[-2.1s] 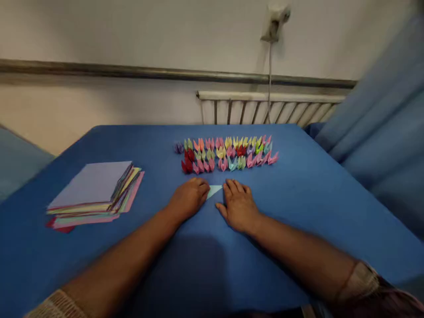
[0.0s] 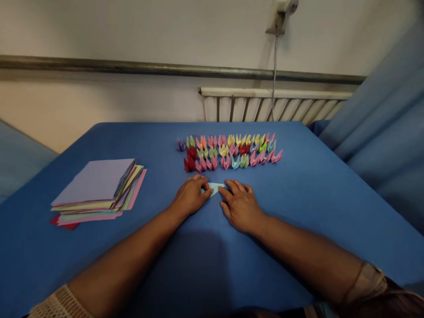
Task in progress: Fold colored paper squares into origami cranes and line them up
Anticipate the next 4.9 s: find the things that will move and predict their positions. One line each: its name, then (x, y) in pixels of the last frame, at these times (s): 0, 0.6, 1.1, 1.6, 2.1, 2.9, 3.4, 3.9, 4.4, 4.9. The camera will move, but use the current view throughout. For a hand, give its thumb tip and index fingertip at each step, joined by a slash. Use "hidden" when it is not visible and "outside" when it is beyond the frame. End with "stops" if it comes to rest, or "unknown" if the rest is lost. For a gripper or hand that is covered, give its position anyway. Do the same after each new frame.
left hand: (212, 190)/(209, 193) (212, 190)/(209, 193) (210, 190)/(210, 188) (209, 188)/(211, 190) (210, 191)/(211, 191) (211, 193)/(207, 193) (210, 191)/(207, 195) (211, 191)/(207, 195) (207, 189)/(208, 189) (205, 202)/(213, 198)
right hand: (222, 203)/(219, 188) (223, 201)/(222, 186) (223, 200)/(220, 183) (223, 199)/(221, 181) (227, 196)/(227, 180) (229, 196)/(226, 184) (224, 204)/(219, 191) (224, 203)/(222, 188) (216, 208)/(218, 186) (213, 205)/(206, 197)

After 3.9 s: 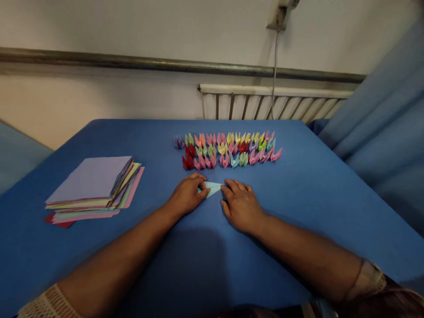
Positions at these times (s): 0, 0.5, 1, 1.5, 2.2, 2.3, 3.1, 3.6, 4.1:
light blue folded origami paper: (212, 188) (210, 189) (205, 189) (205, 190) (204, 191) stops
left hand: (209, 189)/(205, 193) (205, 187)/(206, 187) (204, 200)/(212, 196) (204, 199)/(206, 199) (198, 196)/(199, 198) (196, 196)/(197, 199) (200, 189)/(200, 184) (197, 192)/(200, 190) (198, 192)/(203, 185)
right hand: (222, 201)/(221, 186) (215, 206)/(217, 184) (212, 204)/(204, 195) (209, 197)/(208, 195) (212, 200)/(204, 197) (213, 201)/(205, 197) (208, 205)/(204, 201) (209, 203)/(205, 199) (209, 203)/(203, 197)

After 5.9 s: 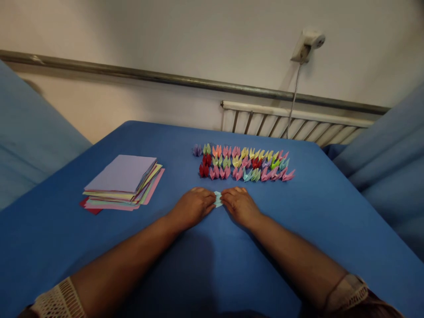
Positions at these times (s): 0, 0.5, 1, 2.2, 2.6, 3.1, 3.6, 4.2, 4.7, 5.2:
light blue folded origami paper: (218, 199) (218, 199) (217, 200) (216, 202) (216, 202) (217, 200) (224, 192) (223, 188) (222, 192) (221, 192)
left hand: (217, 206)/(218, 205) (215, 203)/(219, 198) (214, 195)/(215, 200) (214, 200)/(216, 193) (213, 200)/(214, 197) (217, 198)/(217, 197) (223, 190)/(223, 189) (217, 190)/(221, 190) (215, 196)/(220, 196) (217, 198)/(217, 199)
right hand: (223, 201)/(220, 200) (222, 200)/(220, 201) (222, 195)/(221, 195) (221, 201)/(223, 199) (221, 202)/(220, 198) (223, 198)/(220, 197) (228, 187)/(227, 189) (229, 190)/(226, 190) (231, 195)/(227, 195) (224, 197)/(224, 197)

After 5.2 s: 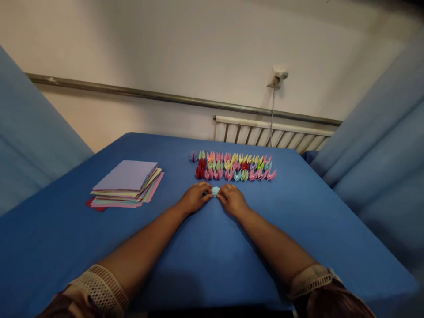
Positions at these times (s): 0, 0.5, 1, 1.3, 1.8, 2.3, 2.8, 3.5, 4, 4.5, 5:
left hand: (212, 196)/(212, 197) (213, 195)/(212, 197) (212, 195)/(211, 196) (210, 194)/(210, 195) (208, 190)/(209, 189) (212, 192)/(216, 190) (214, 196)/(219, 192) (215, 195)/(216, 196) (216, 194)/(215, 196) (215, 191)/(215, 193) (214, 190)/(215, 189)
right hand: (218, 196)/(218, 196) (221, 196)/(221, 198) (224, 196)/(222, 195) (219, 200)/(215, 200) (220, 203)/(215, 200) stops

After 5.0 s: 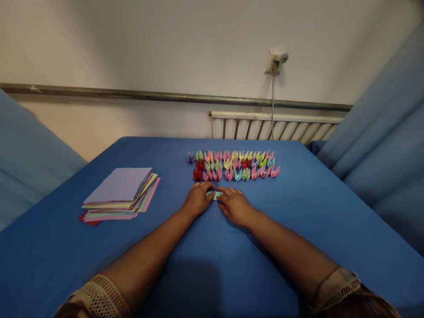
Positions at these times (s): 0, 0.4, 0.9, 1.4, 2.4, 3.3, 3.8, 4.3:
light blue folded origami paper: (217, 195) (217, 195) (219, 195) (219, 195) (225, 186) (224, 190) (225, 189) (225, 187)
left hand: (214, 193)/(215, 192) (213, 193)/(214, 194) (216, 195)/(219, 195) (216, 194)/(216, 193) (225, 187)/(220, 185) (223, 189)/(218, 185) (221, 188)/(223, 186) (221, 188)/(223, 184)
right hand: (221, 206)/(215, 199) (219, 208)/(214, 199) (217, 214)/(217, 198) (217, 214)/(220, 196) (225, 185)/(228, 189) (225, 187)/(229, 185) (228, 187)/(227, 185) (229, 187)/(226, 184)

